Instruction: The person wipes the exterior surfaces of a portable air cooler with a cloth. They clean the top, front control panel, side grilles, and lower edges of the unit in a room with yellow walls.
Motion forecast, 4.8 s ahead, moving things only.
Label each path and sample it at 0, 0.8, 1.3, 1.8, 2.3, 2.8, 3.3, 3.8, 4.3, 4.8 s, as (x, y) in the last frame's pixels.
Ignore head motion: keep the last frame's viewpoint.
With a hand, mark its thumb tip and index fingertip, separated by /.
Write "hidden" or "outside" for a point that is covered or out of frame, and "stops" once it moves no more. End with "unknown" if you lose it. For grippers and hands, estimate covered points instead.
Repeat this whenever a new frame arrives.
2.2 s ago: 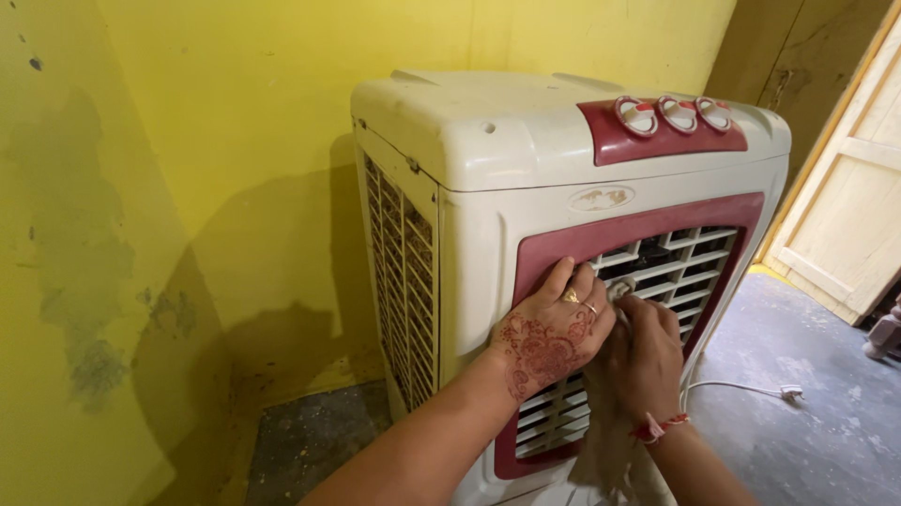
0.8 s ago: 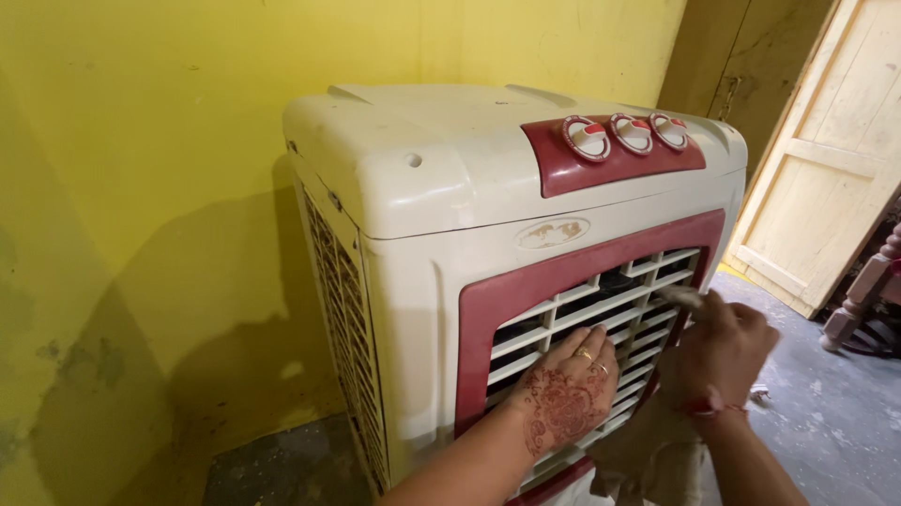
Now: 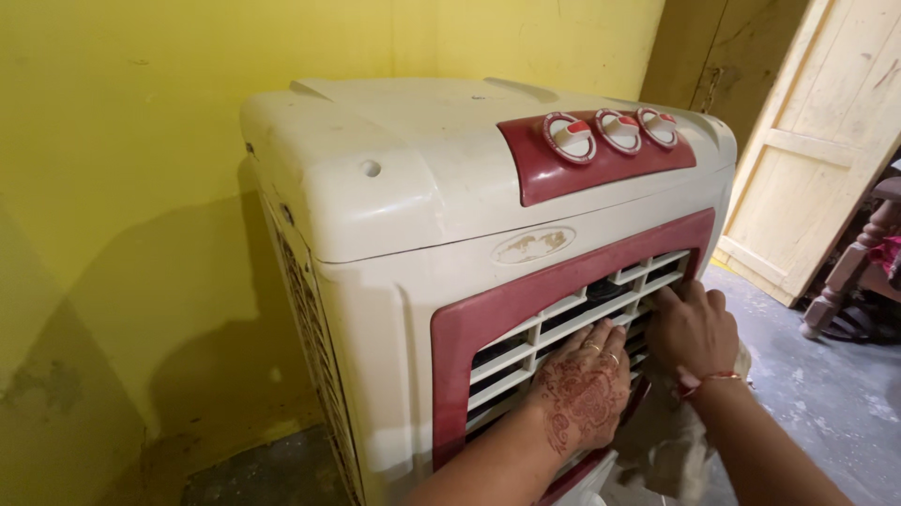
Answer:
beige cleaning cloth: (664, 429) (637, 459) (610, 461) (687, 404) (668, 406) (670, 399) (608, 447) (587, 453) (524, 458) outside
left hand: (610, 395)/(618, 340) (610, 410)/(596, 368) (617, 418)/(595, 382) (630, 384)/(623, 349) (621, 368)/(618, 320) (615, 369)/(614, 322) (576, 384)/(569, 355) (521, 383)/(537, 333) (483, 360)/(503, 305) (483, 358)/(497, 312)
right hand: (660, 313)/(654, 299) (630, 341)/(621, 308) (614, 340)/(625, 324) (666, 296)/(667, 270) (673, 300)/(662, 278) (668, 299)/(657, 275) (610, 323)/(607, 289) (578, 342)/(572, 307) (541, 355)/(540, 315) (504, 361)/(504, 333)

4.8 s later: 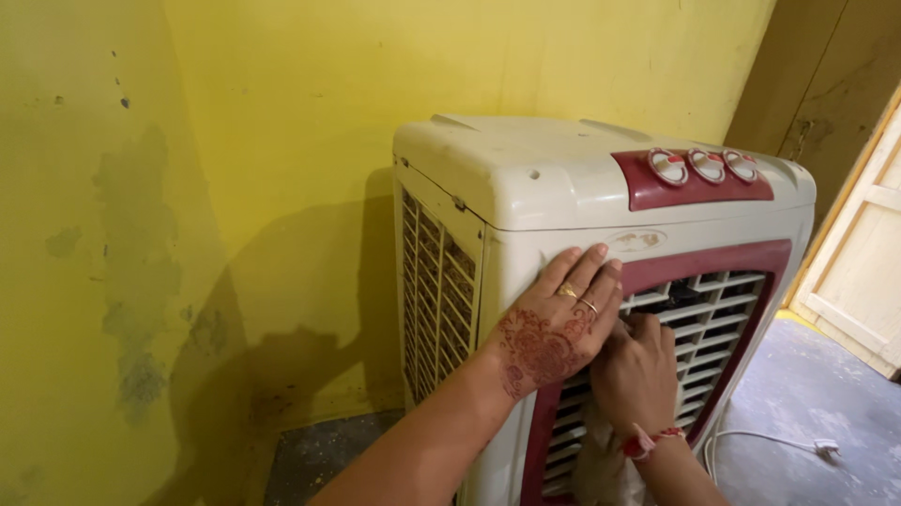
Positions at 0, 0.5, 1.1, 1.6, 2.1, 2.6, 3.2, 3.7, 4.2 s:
beige cleaning cloth: (605, 457) (586, 432) (607, 429) (616, 438) (632, 440) (595, 441) (669, 410) (694, 413) (705, 413)
left hand: (600, 317)/(612, 286) (607, 297)/(612, 279) (598, 302)/(608, 280) (603, 310)/(612, 292) (608, 312)/(616, 293) (611, 316)/(621, 294) (627, 329)/(645, 282) (627, 327)/(647, 278) (630, 322)/(644, 280)
right hand: (602, 340)/(603, 319) (612, 363)/(595, 333) (617, 338)/(614, 298) (633, 340)/(642, 306) (633, 339)/(627, 297) (595, 363)/(594, 342) (647, 317)/(647, 286) (703, 333)/(705, 288) (695, 331)/(684, 297)

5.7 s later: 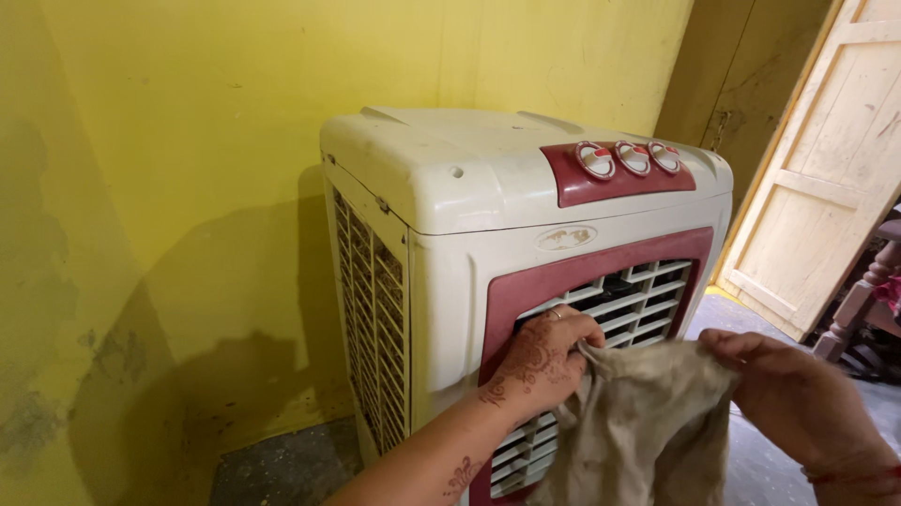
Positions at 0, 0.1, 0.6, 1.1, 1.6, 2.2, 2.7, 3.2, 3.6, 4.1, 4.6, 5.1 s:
beige cleaning cloth: (648, 419) (614, 442) (614, 428) (644, 365) (609, 376) (615, 371) (641, 363) (643, 355) (639, 359) (673, 360) (651, 355) (661, 351)
left hand: (577, 358)/(597, 344) (586, 353)/(606, 352) (578, 330)/(597, 323) (582, 315)/(589, 272) (574, 316)/(593, 260) (578, 313)/(589, 265) (575, 325)/(592, 274) (604, 313)/(615, 268) (616, 307)/(627, 258) (612, 306)/(622, 266) (614, 310)/(624, 268) (614, 314)/(628, 269)
right hand: (763, 351)/(727, 341) (755, 339)/(714, 330) (679, 359)/(652, 368) (680, 287)/(662, 282) (603, 297)/(627, 280) (614, 327)/(607, 309) (682, 298)/(697, 286) (650, 306)/(645, 287) (644, 299)/(648, 283) (701, 300)/(706, 295) (651, 300)/(659, 289) (664, 314)/(675, 304)

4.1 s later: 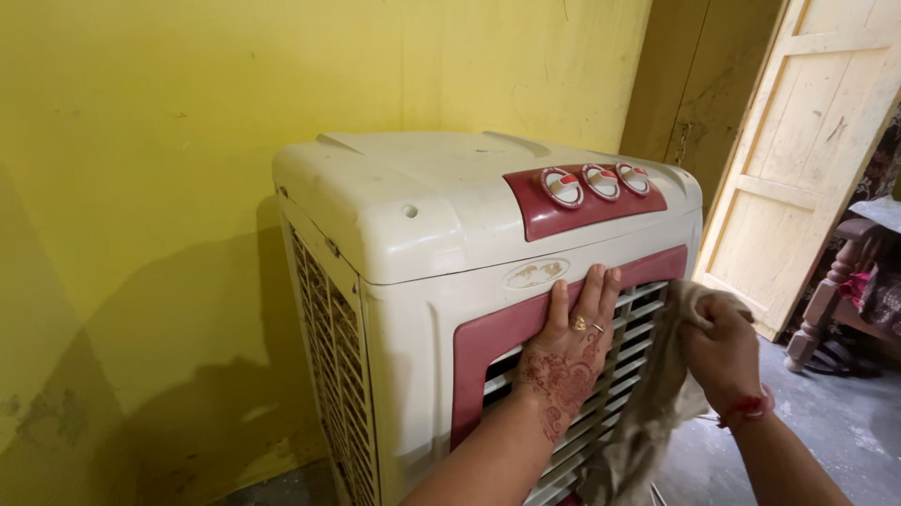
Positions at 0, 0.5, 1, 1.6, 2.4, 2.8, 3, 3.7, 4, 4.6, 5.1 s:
beige cleaning cloth: (662, 387) (639, 383) (649, 375) (634, 404) (636, 404) (687, 228) (646, 214) (690, 246) (644, 217) (545, 317) (455, 360)
left hand: (595, 339)/(603, 294) (598, 343)/(605, 297) (598, 348)/(609, 299) (594, 354)/(604, 301) (645, 326)/(639, 314) (646, 325)/(650, 277) (629, 309)/(635, 251) (643, 322)/(690, 270) (649, 330)/(683, 249) (519, 359)/(490, 260) (436, 406)/(413, 366)
right hand: (686, 321)/(691, 315) (635, 324)/(642, 311) (649, 336)/(660, 326) (661, 346)/(678, 339) (649, 372)/(646, 351) (662, 252)/(720, 236) (637, 237)/(673, 200) (677, 261)/(687, 237) (616, 244)/(648, 194) (429, 290)/(435, 221) (464, 389)/(454, 357)

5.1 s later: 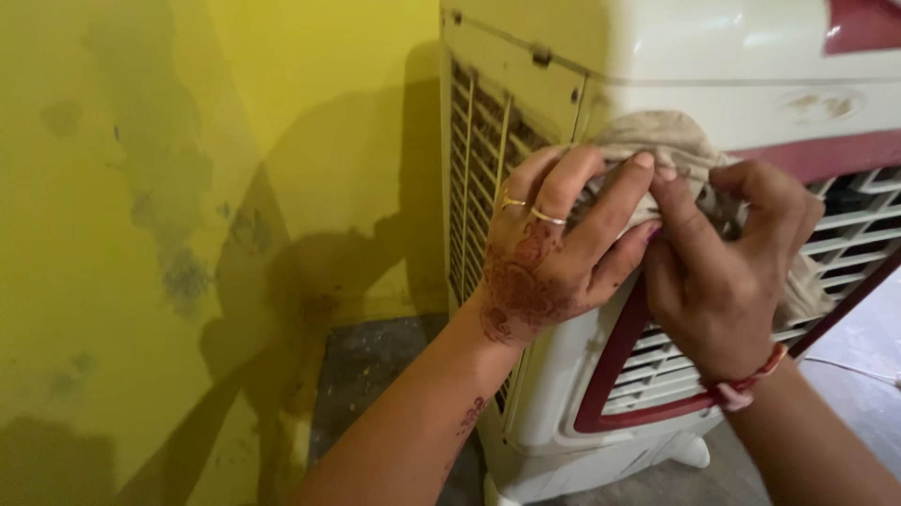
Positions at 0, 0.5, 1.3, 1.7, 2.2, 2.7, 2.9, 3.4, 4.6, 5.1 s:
beige cleaning cloth: (676, 176) (590, 394) (599, 431) (642, 427) (649, 443) (660, 435) (684, 427) (716, 414) (776, 391) (735, 415)
left hand: (645, 221)/(642, 161) (545, 413)/(537, 394) (577, 464)/(582, 439) (634, 465)/(637, 427) (629, 457)/(638, 422) (632, 443)/(647, 413) (661, 462)/(671, 424) (632, 458)/(652, 426) (687, 426)/(723, 398) (691, 425)/(723, 396)
right hand: (662, 222)/(665, 180) (558, 405)/(550, 398) (600, 458)/(591, 439) (636, 443)/(647, 432) (637, 467)/(650, 426) (671, 423)/(663, 420) (687, 411)/(690, 404) (716, 405)/(752, 392) (774, 391)/(806, 372) (734, 414)/(717, 402)

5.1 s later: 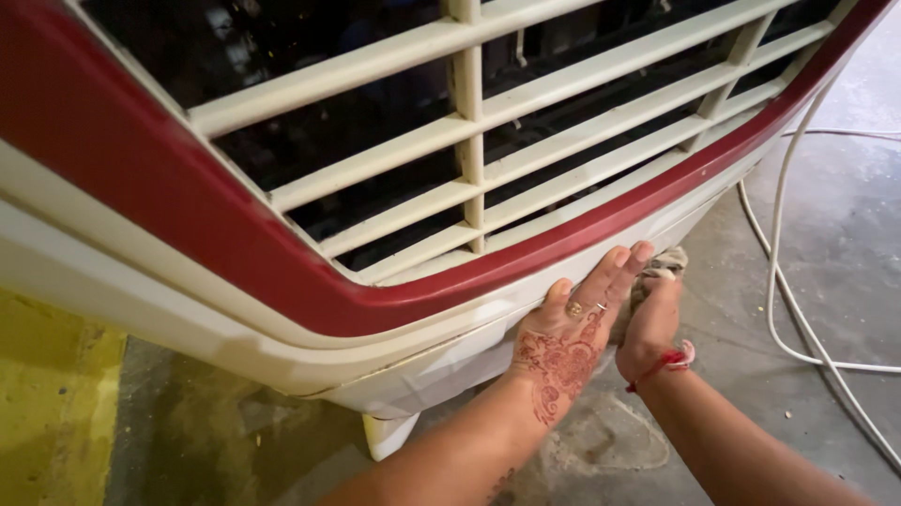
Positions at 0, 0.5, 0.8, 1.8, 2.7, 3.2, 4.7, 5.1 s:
beige cleaning cloth: (659, 270) (690, 241) (655, 271) (668, 266) (659, 271) (660, 267) (545, 347) (435, 415)
left hand: (588, 301)/(629, 249) (599, 304)/(635, 247) (602, 305)/(627, 249) (605, 319)/(627, 249) (600, 303)/(623, 245) (598, 301)/(628, 243) (375, 473)/(379, 464) (351, 470)/(348, 457)
right hand: (657, 269)/(636, 256) (695, 239)/(709, 226) (640, 277)/(639, 258) (662, 270)/(663, 258) (647, 270)/(650, 256) (651, 242)/(621, 238) (549, 340)/(596, 325) (442, 398)/(470, 372)

